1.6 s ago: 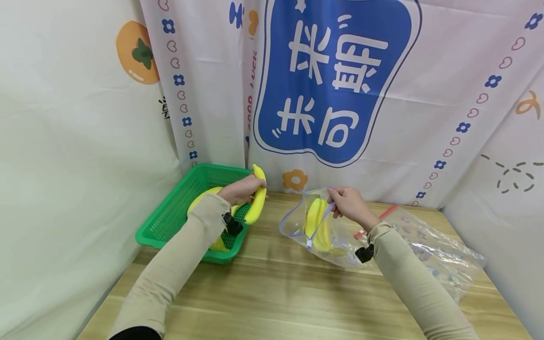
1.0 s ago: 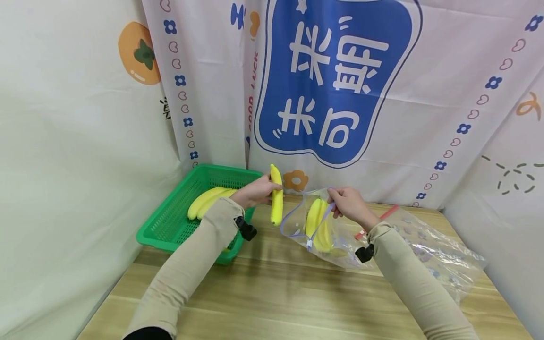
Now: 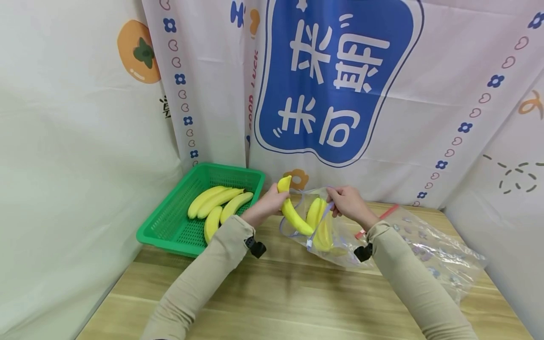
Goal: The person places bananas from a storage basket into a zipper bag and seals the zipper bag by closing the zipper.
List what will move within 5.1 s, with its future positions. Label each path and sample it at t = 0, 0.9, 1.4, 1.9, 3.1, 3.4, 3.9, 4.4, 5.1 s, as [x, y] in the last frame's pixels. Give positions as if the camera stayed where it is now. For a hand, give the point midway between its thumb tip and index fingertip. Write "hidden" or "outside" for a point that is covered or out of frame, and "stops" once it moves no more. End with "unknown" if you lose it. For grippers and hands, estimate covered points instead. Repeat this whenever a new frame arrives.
yellow banana: [291, 212] [299, 221] [306, 223] [312, 221] hidden hidden hidden hidden hidden
left hand: [280, 192] [293, 210] [297, 215] [304, 221] [262, 190] [248, 188] [239, 189] [238, 190] [232, 195]

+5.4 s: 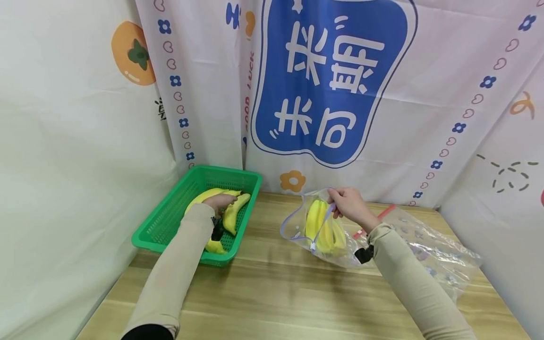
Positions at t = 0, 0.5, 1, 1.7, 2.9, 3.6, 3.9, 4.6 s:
yellow banana: [233, 210] [233, 210] [233, 210] [233, 210] [233, 212] [232, 194] [236, 189] [261, 192]
left hand: [229, 201] [228, 200] [227, 199] [227, 202] [230, 207] [225, 191] [228, 185] [250, 192]

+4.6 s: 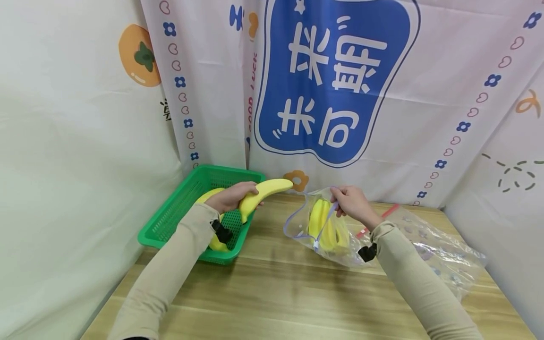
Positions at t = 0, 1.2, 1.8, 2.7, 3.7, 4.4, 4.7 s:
yellow banana: [264, 191] [276, 193] [287, 200] [304, 226] [311, 226] [315, 226] [318, 225]
left hand: [253, 191] [265, 190] [278, 197] [302, 222] [307, 225] stops

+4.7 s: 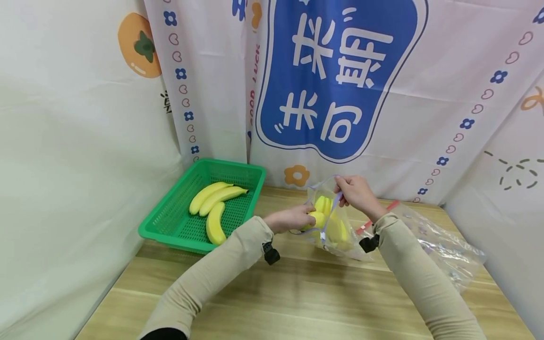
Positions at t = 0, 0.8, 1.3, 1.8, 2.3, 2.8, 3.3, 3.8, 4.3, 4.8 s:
yellow banana: [320, 221] [327, 232] hidden hidden hidden hidden hidden hidden hidden hidden
clear bag with purple zipper: [334, 223] [335, 222] [336, 222] [335, 222] [318, 217] [312, 199] [310, 196] [311, 197] [314, 204] [315, 205]
left hand: [309, 220] [310, 219] [314, 229] [312, 227] [295, 197] [290, 179] [286, 180] [285, 176] [275, 171] [271, 167]
right hand: [327, 186] [327, 183] [328, 182] [329, 181] [329, 179] [334, 178] [340, 177] [340, 178] [350, 177] [353, 180]

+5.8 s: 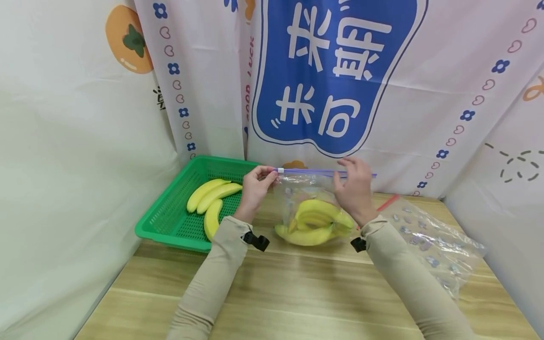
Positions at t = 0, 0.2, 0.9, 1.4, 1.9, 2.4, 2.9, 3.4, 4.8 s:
right hand: [329, 166] [307, 170] [280, 173] [276, 175] [278, 176] [288, 178] [294, 178] [301, 180] [320, 183]

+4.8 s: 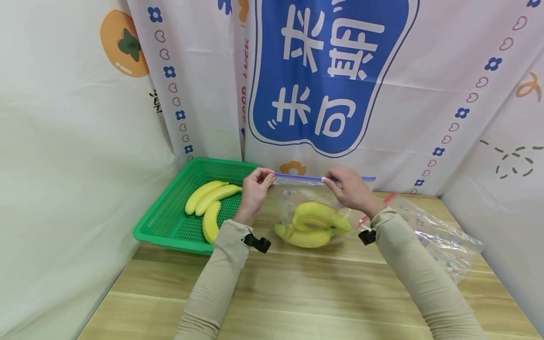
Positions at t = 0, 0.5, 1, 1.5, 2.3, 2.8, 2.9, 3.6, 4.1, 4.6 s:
clear bag with purple zipper: [317, 210] [317, 209] [317, 209] [316, 209] [315, 210] [314, 210] [314, 210] [312, 209] [311, 208] [309, 199]
left hand: [267, 174] [266, 174] [265, 174] [265, 175] [263, 174] [262, 174] [262, 174] [259, 173] [259, 171] [257, 159]
right hand: [316, 183] [328, 183] [337, 184] [342, 185] [343, 186] [349, 186] [350, 186] [360, 186] [359, 184] [349, 169]

